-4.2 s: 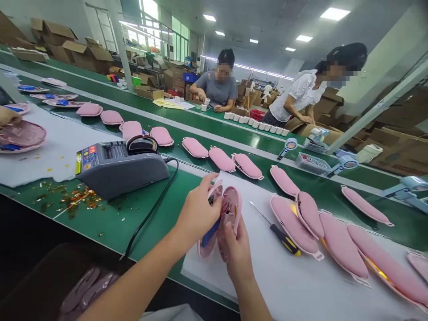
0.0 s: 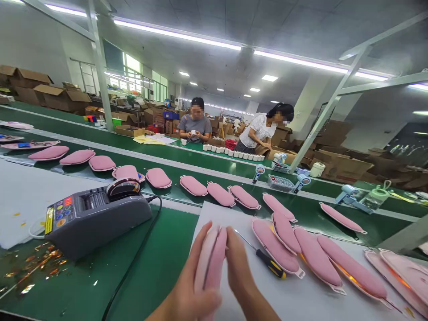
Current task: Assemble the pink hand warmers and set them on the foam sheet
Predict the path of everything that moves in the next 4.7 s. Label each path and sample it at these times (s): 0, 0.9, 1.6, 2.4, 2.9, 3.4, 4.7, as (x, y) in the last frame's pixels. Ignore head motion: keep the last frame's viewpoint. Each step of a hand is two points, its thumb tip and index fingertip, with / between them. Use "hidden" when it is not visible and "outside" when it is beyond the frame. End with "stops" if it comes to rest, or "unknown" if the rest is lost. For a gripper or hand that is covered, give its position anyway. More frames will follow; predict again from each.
pink oval hand warmer: (211, 263) (217, 305) (217, 256) (221, 250) (248, 189) (251, 193) (262, 202)
pink oval hand warmer: (221, 193) (221, 193) (221, 193) (221, 193) (233, 195) (236, 185) (216, 280)
right hand: (229, 229)/(220, 227) (237, 240)/(238, 264) (222, 267)/(225, 260) (231, 270)/(229, 257) (252, 185)/(254, 186) (246, 193)/(248, 190) (235, 283)/(227, 269)

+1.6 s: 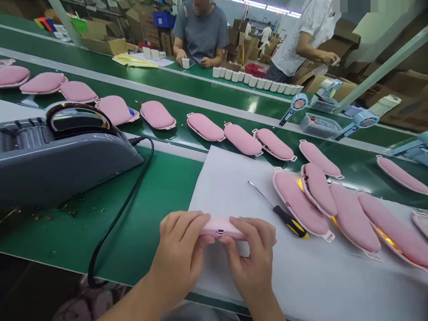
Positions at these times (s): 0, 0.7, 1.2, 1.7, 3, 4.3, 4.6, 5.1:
pink oval hand warmer: (219, 229) (223, 225) (271, 130) (277, 135) (360, 155) stops
pink oval hand warmer: (242, 139) (242, 139) (249, 137) (260, 119) (215, 250) (222, 270) (226, 269) (229, 276)
left hand: (205, 228)/(212, 217) (202, 221)/(209, 205) (254, 139)/(246, 140) (264, 116)/(253, 112) (203, 224)/(214, 198) (216, 244)/(228, 195) (216, 239)/(228, 196) (220, 239)/(232, 198)
right hand: (226, 231)/(231, 221) (239, 232)/(237, 217) (282, 122)/(282, 124) (273, 132)/(275, 129) (242, 241)/(233, 225) (223, 219)/(227, 224) (226, 219)/(230, 225) (226, 220)/(229, 226)

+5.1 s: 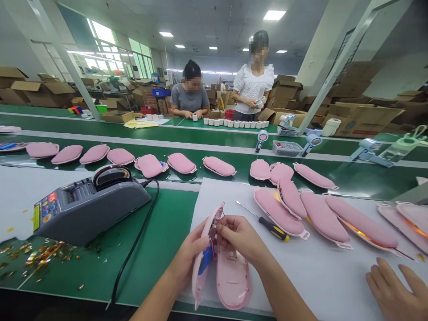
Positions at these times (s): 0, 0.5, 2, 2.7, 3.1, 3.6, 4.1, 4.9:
pink oval hand warmer: (218, 260) (219, 254) (216, 252) (215, 256) (221, 260) (224, 241) (213, 245) (217, 245)
left hand: (211, 238)/(220, 214) (212, 231)/(220, 211) (207, 234)/(219, 208) (213, 238)/(223, 208) (221, 238)/(221, 212) (201, 220)/(207, 210) (201, 224)/(197, 212) (198, 230)/(199, 220)
right hand: (217, 230)/(220, 234) (226, 211)/(225, 206) (231, 215)/(226, 216) (223, 230)/(224, 240) (225, 230)/(222, 242) (240, 230)/(247, 217) (227, 235)/(223, 222) (228, 233)/(227, 220)

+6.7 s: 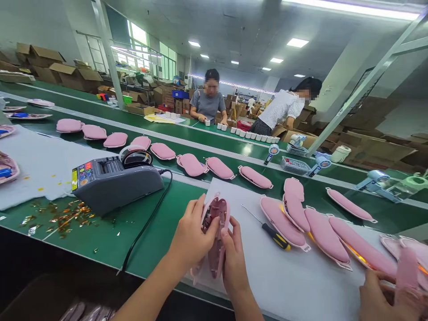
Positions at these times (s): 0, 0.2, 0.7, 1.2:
left hand: (211, 215)/(209, 196) (206, 215)/(210, 203) (207, 211)/(214, 202) (203, 210)/(214, 201)

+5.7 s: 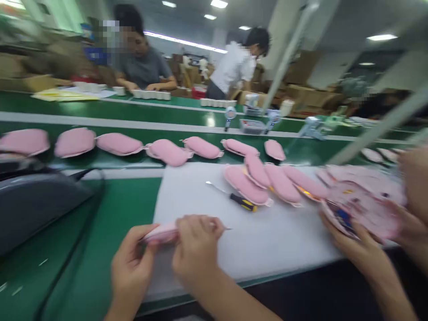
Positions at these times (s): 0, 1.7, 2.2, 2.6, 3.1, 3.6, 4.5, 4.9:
pink oval hand warmer: (175, 234) (206, 128) (216, 138) stops
pink oval hand warmer: (203, 147) (203, 147) (200, 146) (154, 225) (164, 251) (156, 249) (164, 252) (167, 252)
right hand: (169, 239)/(164, 238) (208, 123)/(209, 121) (197, 147)/(200, 143) (155, 227)/(165, 183) (194, 244)/(189, 220) (162, 222)/(157, 219) (164, 230)/(168, 239) (165, 231)/(169, 238)

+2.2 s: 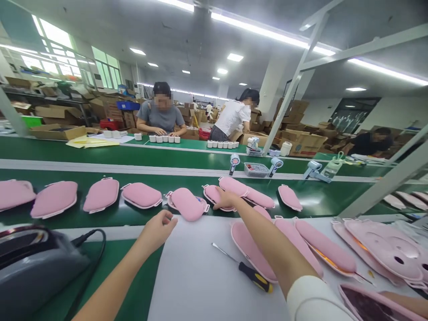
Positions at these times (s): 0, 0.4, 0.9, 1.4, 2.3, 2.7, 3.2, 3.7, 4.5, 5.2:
pink oval hand warmer: (218, 197) outside outside outside outside outside outside outside outside outside
left hand: (178, 220)/(173, 222) (185, 272)/(186, 234) (182, 300)/(187, 274) (170, 303)/(186, 272) (172, 311)/(188, 269) (175, 306)/(189, 270) (180, 293)/(191, 273) unknown
right hand: (215, 197)/(217, 191) outside/(189, 265) outside/(209, 312) outside/(175, 315) outside outside (200, 279)/(200, 269) (193, 279)/(196, 258) outside outside/(218, 281)

